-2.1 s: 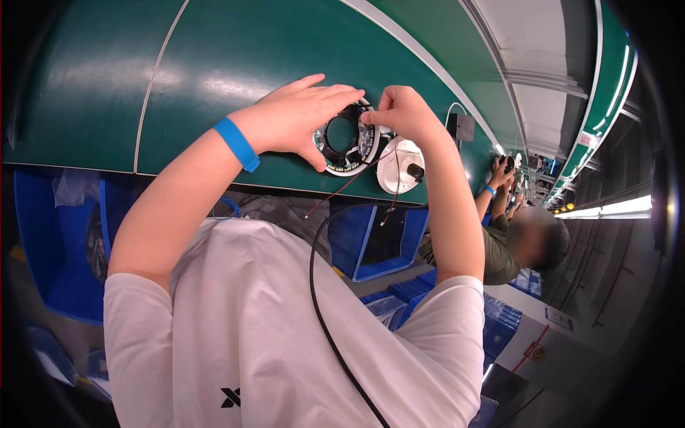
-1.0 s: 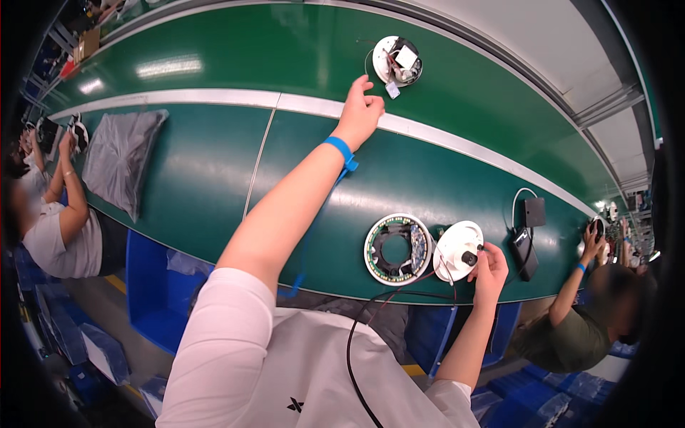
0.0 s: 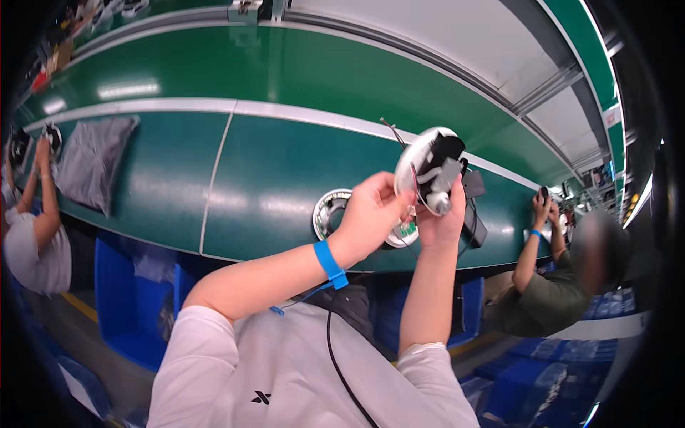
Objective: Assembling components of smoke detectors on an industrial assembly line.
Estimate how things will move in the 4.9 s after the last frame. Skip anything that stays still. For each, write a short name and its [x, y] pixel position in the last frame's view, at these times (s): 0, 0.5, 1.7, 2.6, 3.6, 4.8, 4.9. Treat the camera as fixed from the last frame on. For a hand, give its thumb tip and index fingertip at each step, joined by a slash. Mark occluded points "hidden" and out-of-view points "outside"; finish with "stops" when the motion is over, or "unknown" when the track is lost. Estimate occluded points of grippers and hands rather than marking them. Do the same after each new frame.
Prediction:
white round base with black module and label: [430, 169] [455, 240] [481, 324] hidden hidden hidden hidden
left hand: [411, 193]/[411, 190] [413, 238]/[431, 211] [340, 272]/[347, 253] [264, 182]/[264, 168] [331, 199]/[352, 181] [331, 204]/[348, 184] [331, 206]/[349, 186]
right hand: [460, 177]/[439, 162] [475, 229]/[456, 217] [485, 333]/[482, 332] [426, 247]/[422, 246] [373, 279]/[368, 264] [395, 278]/[396, 277] [384, 274]/[386, 271]

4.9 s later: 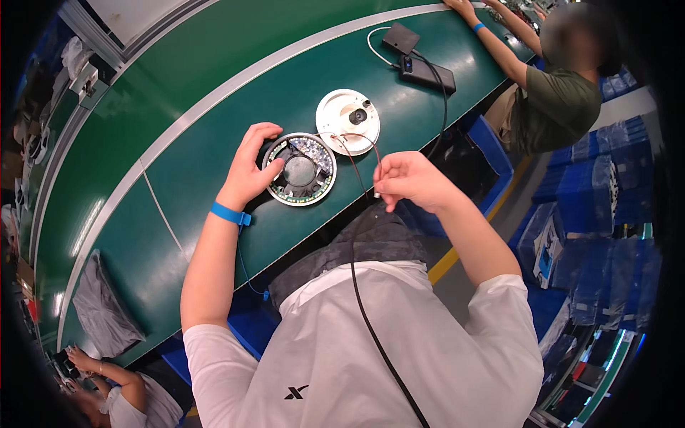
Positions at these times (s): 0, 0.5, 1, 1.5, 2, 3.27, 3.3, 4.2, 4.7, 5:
white ring housing with circuit board: [299, 169] [301, 166] [303, 176] [310, 172] [321, 168] [307, 170] [308, 170] [307, 167] [311, 168] [313, 169]
left hand: [280, 163]/[280, 133] [315, 178]/[308, 159] [306, 162]/[304, 159] [316, 192]/[298, 123] [332, 188]/[300, 117] [318, 192]/[292, 119] [317, 191]/[292, 119] [305, 182]/[293, 118] [309, 182]/[298, 119] [310, 182]/[300, 119]
right hand: [377, 186]/[378, 182] [343, 158]/[345, 152] [317, 157]/[315, 155] [325, 138]/[331, 137] [329, 130]/[334, 133] [325, 147]/[328, 142] [327, 149]/[329, 143] [348, 109]/[348, 109] [337, 115]/[339, 119] [345, 133]/[347, 133]

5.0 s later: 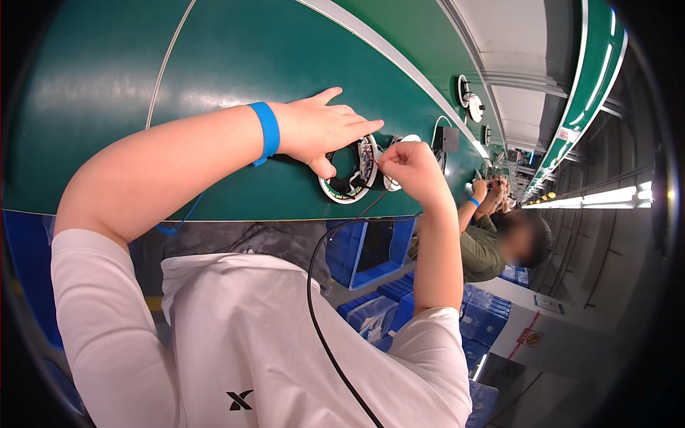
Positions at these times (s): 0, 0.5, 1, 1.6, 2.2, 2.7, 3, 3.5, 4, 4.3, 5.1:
left hand: [322, 169]/[378, 123] [327, 170]/[381, 124] [328, 168]/[381, 124] [322, 167]/[378, 123] [311, 165]/[372, 121] [307, 155]/[370, 109] [310, 161]/[369, 114] [311, 165]/[370, 115] [314, 167]/[372, 115] stops
right hand: [384, 165]/[383, 165] [377, 165]/[379, 168] [374, 164]/[377, 169] [372, 161]/[371, 166] [392, 202]/[398, 192] [323, 249]/[332, 240] [316, 233]/[317, 235] [359, 204]/[364, 201] [368, 171]/[366, 171] stops

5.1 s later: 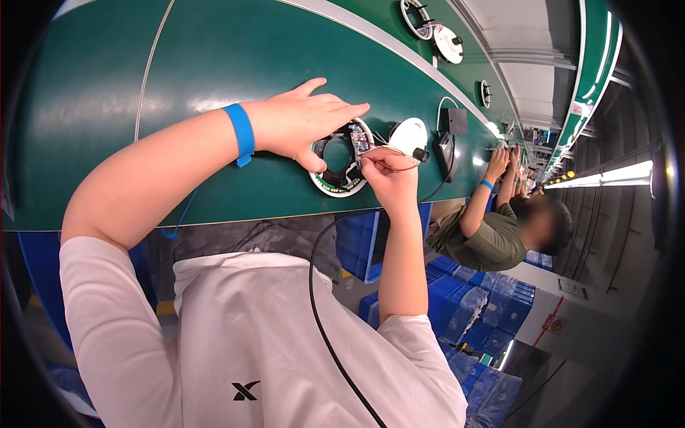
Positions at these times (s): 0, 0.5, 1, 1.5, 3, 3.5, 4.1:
white ring housing with circuit board: [341, 157] [342, 156] [344, 156] [343, 157] outside outside outside
left hand: [315, 163]/[363, 106] [317, 161]/[364, 105] [313, 163]/[362, 106] [306, 159]/[359, 103] outside outside outside
right hand: [363, 161]/[363, 157] [362, 162]/[363, 163] [360, 163]/[363, 167] [363, 189]/[368, 175] outside [304, 264]/[300, 255] [279, 193]/[285, 177]

